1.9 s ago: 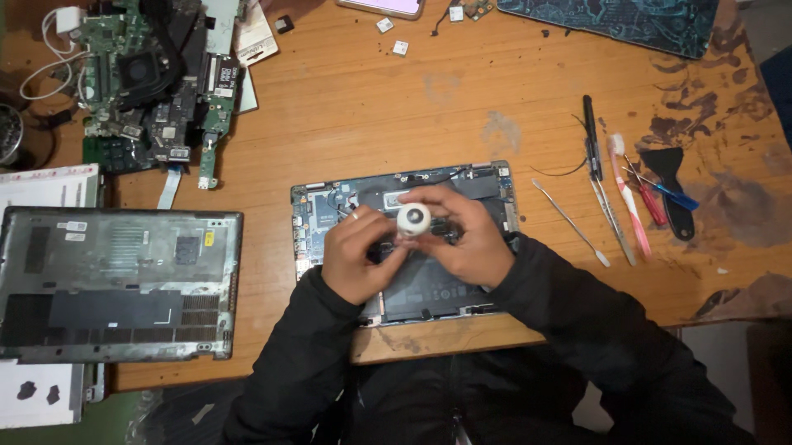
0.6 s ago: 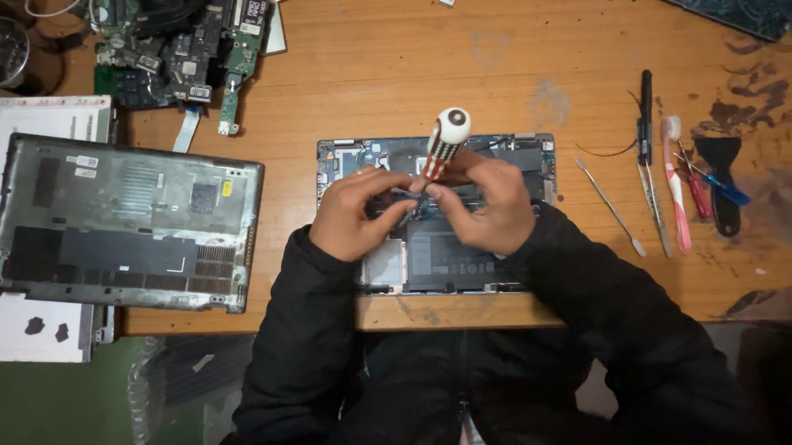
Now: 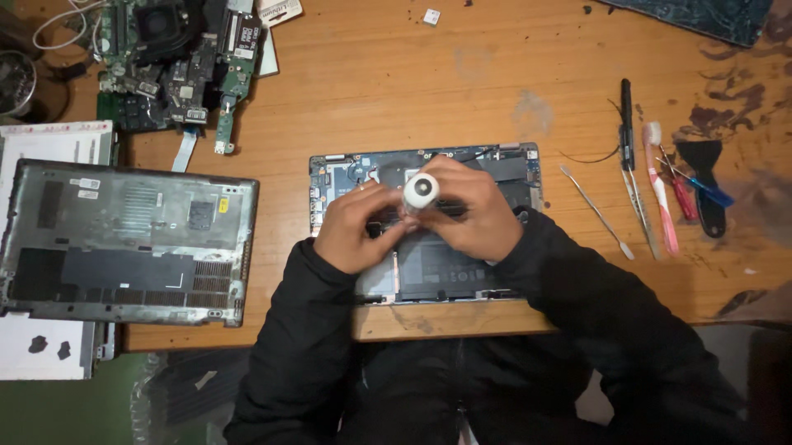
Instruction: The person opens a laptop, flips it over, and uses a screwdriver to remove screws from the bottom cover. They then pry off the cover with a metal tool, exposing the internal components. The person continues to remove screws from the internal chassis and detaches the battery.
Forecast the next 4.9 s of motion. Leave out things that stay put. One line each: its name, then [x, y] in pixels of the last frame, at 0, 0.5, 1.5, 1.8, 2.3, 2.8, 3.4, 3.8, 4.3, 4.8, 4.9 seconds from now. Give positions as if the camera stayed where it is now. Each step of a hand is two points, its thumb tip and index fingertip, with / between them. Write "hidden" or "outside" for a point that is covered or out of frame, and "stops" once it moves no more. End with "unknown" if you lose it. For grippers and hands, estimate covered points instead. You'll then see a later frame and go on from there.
stars-and-stripes handled screwdriver: [417, 198] [408, 194] [410, 197] [458, 198] [577, 253] [459, 292] [422, 278] [425, 272] [414, 289] stops
left hand: [410, 227]/[404, 205] [406, 230]/[395, 213] [409, 233]/[397, 220] [412, 231]/[403, 224] [258, 246]/[239, 228] [387, 299]/[406, 286] [386, 296]/[403, 285] [392, 298]/[402, 286] stops
right hand: [412, 216]/[406, 202] [411, 218]/[403, 194] [409, 233]/[405, 208] [421, 217]/[421, 211] [513, 260]/[517, 253] [430, 296]/[427, 294] [412, 295]/[410, 287] [418, 291]/[404, 268] [409, 301]/[401, 293] [414, 296]/[403, 289] [415, 295]/[404, 287]

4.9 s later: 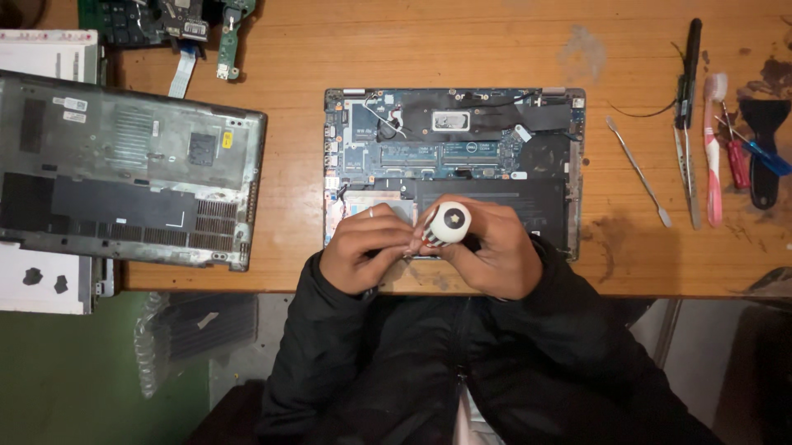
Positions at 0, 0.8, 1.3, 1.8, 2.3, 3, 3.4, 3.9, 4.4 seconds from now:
stars-and-stripes handled screwdriver: [439, 230] [435, 242] [431, 264] [425, 260] outside [721, 180] [707, 178] [693, 140] [695, 155]
left hand: [408, 249]/[416, 238] [415, 256]/[417, 239] [418, 261]/[414, 247] [414, 257]/[416, 235] [309, 204]/[305, 202] [516, 178]/[522, 163] [580, 187]/[591, 173] [596, 191]/[592, 177] [567, 187]/[577, 172]
right hand: [436, 242]/[425, 232] [435, 252]/[419, 241] [423, 274]/[421, 259] [422, 258]/[414, 218] outside/[746, 234] [662, 178]/[668, 174] [655, 179]/[661, 173] [628, 171]/[623, 149] [629, 169]/[630, 151]

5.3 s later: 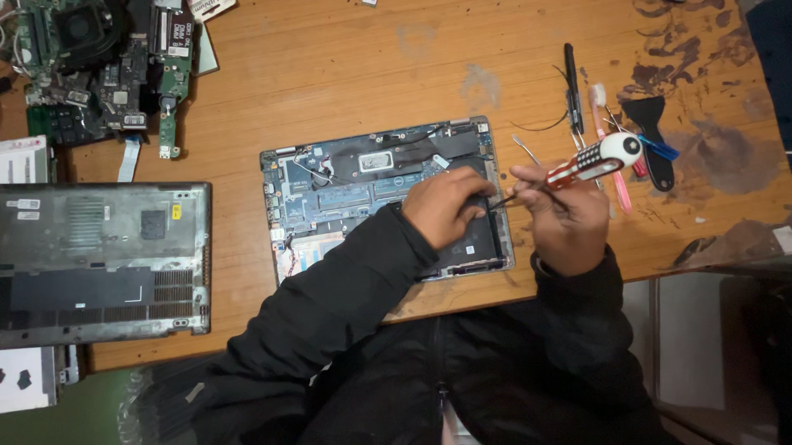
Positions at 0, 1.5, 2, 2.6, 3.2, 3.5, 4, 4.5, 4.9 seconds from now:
stars-and-stripes handled screwdriver: [567, 174] [557, 179] [561, 176] [551, 171] [549, 166] [549, 174] [564, 164] [569, 171] [558, 172]
left hand: [482, 214]/[493, 193] [484, 211]/[499, 197] [511, 206]/[507, 192] [508, 204]/[509, 192] [509, 203]/[508, 189] [509, 206]/[502, 194] [511, 208]/[509, 195] stops
right hand: [522, 187]/[521, 171] [522, 190]/[524, 170] [527, 193]/[541, 172] [512, 201]/[531, 178] [518, 192]/[532, 170] [514, 193]/[527, 175] [531, 192]/[543, 173] [523, 200]/[533, 184] [522, 198]/[534, 182]

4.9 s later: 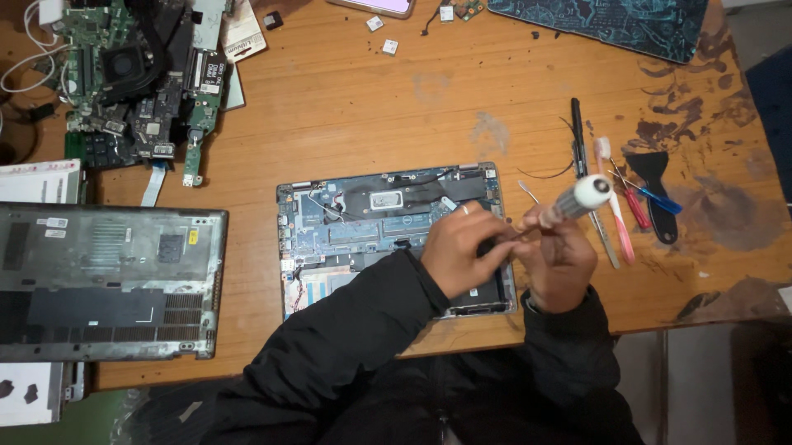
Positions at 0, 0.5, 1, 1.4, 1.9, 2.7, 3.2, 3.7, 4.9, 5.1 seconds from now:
stars-and-stripes handled screwdriver: [557, 213] [568, 231] [539, 211] [567, 209] [565, 220] [555, 232] [567, 221] [568, 219] [636, 213] [709, 212]
left hand: [512, 247]/[507, 237] [513, 251]/[513, 233] [512, 246]/[506, 235] [513, 247]/[514, 232] [515, 248]/[509, 238] [513, 252]/[510, 236] [512, 252]/[512, 237] [512, 251]/[511, 238] [518, 258]/[499, 255] [489, 291]/[475, 276]
right hand: [523, 235]/[534, 220] [522, 234]/[536, 223] [515, 240]/[532, 227] [532, 233]/[536, 219] [522, 240]/[531, 223] [520, 241]/[530, 230] [533, 239]/[537, 223] [533, 239]/[536, 228] [584, 232]/[587, 216] [640, 242]/[652, 233]

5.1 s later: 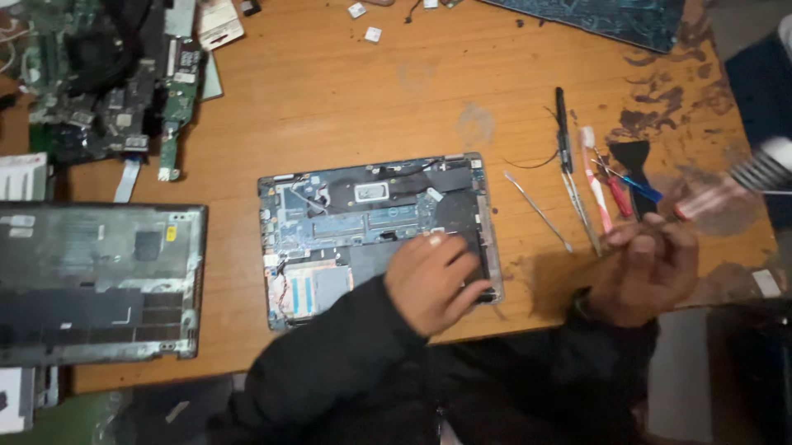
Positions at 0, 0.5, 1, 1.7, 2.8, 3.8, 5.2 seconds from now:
stars-and-stripes handled screwdriver: [705, 201] [677, 182] [653, 192] stops
black laptop battery: [377, 262] [377, 262] [377, 262] [421, 271] [426, 280] stops
grey laptop bottom cover: [89, 282] [89, 282] [89, 282] [89, 282] [89, 282] [49, 299] [157, 278]
left hand: [483, 287]/[469, 271] [379, 309]/[360, 277] [383, 305]/[357, 276] [390, 310]/[352, 273] [365, 308]/[348, 282] [56, 394]/[15, 379] [161, 325]/[128, 309]
right hand: [636, 233]/[647, 223] [676, 232]/[679, 224] [671, 233]/[680, 228] [458, 310]/[478, 219] [472, 288]/[497, 237] [474, 286]/[485, 242] [472, 290]/[484, 247]

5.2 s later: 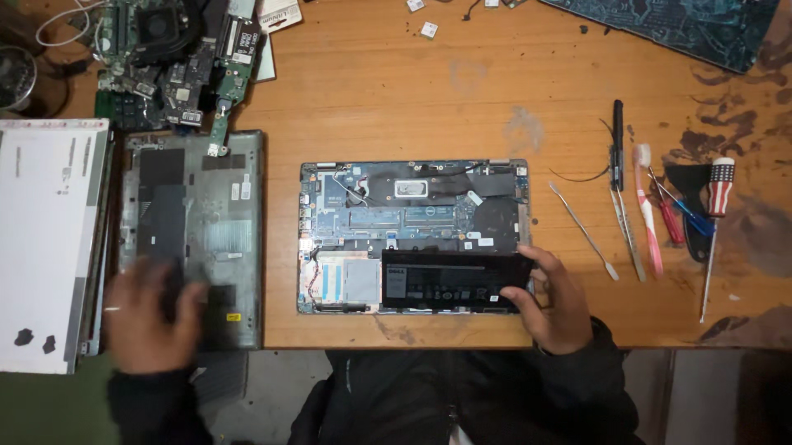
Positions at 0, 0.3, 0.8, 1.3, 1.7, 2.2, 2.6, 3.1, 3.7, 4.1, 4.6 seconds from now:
black laptop battery: [454, 279] [458, 282] [430, 309] [223, 270] [155, 284] [183, 266] stops
laptop with exposed internals: [415, 237] [415, 237] [415, 237] [415, 237] [415, 237] [415, 237] [418, 234] [439, 244] stops
left hand: [196, 288]/[166, 269] [287, 329]/[243, 279] [379, 363]/[352, 294] [206, 327]/[187, 317] [137, 330]/[120, 334] [209, 317]/[193, 321] [322, 299]/[308, 287] [329, 304]/[325, 299] [413, 242]/[418, 236] [416, 248]/[420, 240] [411, 236]/[409, 227]
right hand: [505, 291]/[525, 250] [520, 284]/[531, 252] [503, 297]/[509, 294] [541, 274]/[572, 248] [553, 263]/[560, 251] [530, 274]/[531, 267] [493, 306]/[493, 295] [519, 311]/[527, 312] [426, 281]/[431, 270] stops

